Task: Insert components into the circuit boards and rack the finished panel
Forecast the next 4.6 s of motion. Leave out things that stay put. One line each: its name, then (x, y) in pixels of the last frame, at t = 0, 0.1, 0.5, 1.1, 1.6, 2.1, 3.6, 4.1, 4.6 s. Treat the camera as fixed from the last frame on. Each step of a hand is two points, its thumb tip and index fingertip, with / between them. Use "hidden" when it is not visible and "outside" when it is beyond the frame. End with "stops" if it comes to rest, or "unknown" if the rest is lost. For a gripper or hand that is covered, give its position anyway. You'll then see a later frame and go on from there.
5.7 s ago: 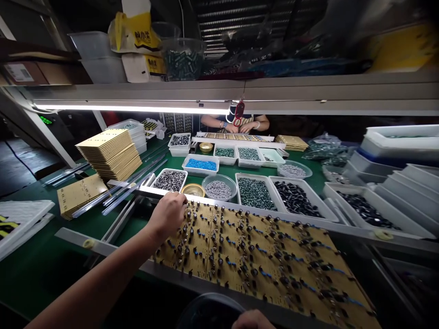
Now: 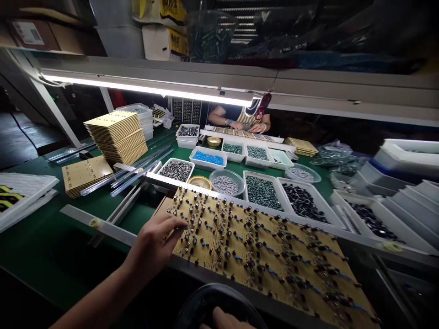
small dark green capacitor: hidden hidden hidden (242, 287) (223, 241) hidden hidden hidden hidden
left hand: (181, 229)/(188, 229) (181, 222)/(187, 224) (182, 223)/(188, 225) (192, 252)/(199, 254) outside (205, 317)/(212, 302) (175, 239)/(176, 245) (176, 239)/(175, 245) (179, 242)/(175, 246)

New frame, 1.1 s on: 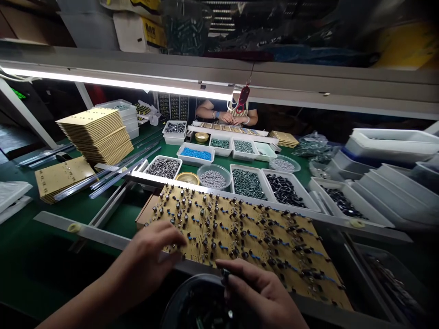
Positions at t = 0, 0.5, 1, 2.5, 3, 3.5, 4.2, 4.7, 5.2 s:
small dark green capacitor: (225, 273) (208, 233) hidden hidden hidden hidden hidden hidden hidden
small dark green capacitor: hidden hidden hidden hidden hidden (218, 290) (197, 248) hidden hidden
left hand: (178, 246)/(185, 247) outside (191, 306)/(199, 291) (161, 236)/(163, 241) (163, 235)/(162, 241) (166, 238)/(162, 243) outside outside outside
right hand: (226, 275)/(216, 266) (215, 234)/(209, 232) (201, 223)/(205, 234) unknown

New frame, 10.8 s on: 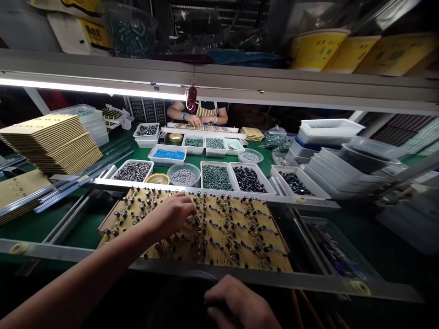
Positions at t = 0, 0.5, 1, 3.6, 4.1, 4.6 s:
small dark green capacitor: hidden (230, 260) (218, 213) hidden hidden hidden
small dark green capacitor: hidden hidden hidden hidden (213, 311) (230, 281)
left hand: (193, 211)/(197, 216) (186, 277)/(194, 280) outside/(195, 328) (191, 224)/(191, 229) (192, 226)/(190, 229) (190, 241)/(191, 233)

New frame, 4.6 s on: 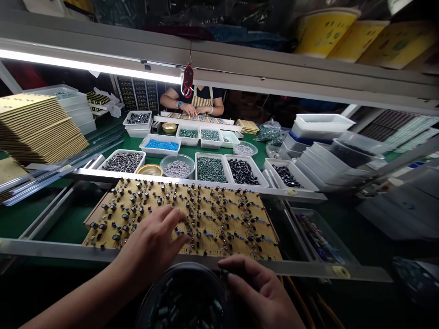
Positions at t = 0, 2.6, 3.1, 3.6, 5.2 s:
small dark green capacitor: hidden hidden hidden (227, 284) (216, 243)
left hand: (183, 233)/(185, 225) (181, 242)/(189, 245) (182, 238)/(186, 243) (180, 239)/(188, 243) (177, 312)/(178, 310)
right hand: (228, 273)/(220, 266) (191, 328)/outside unknown

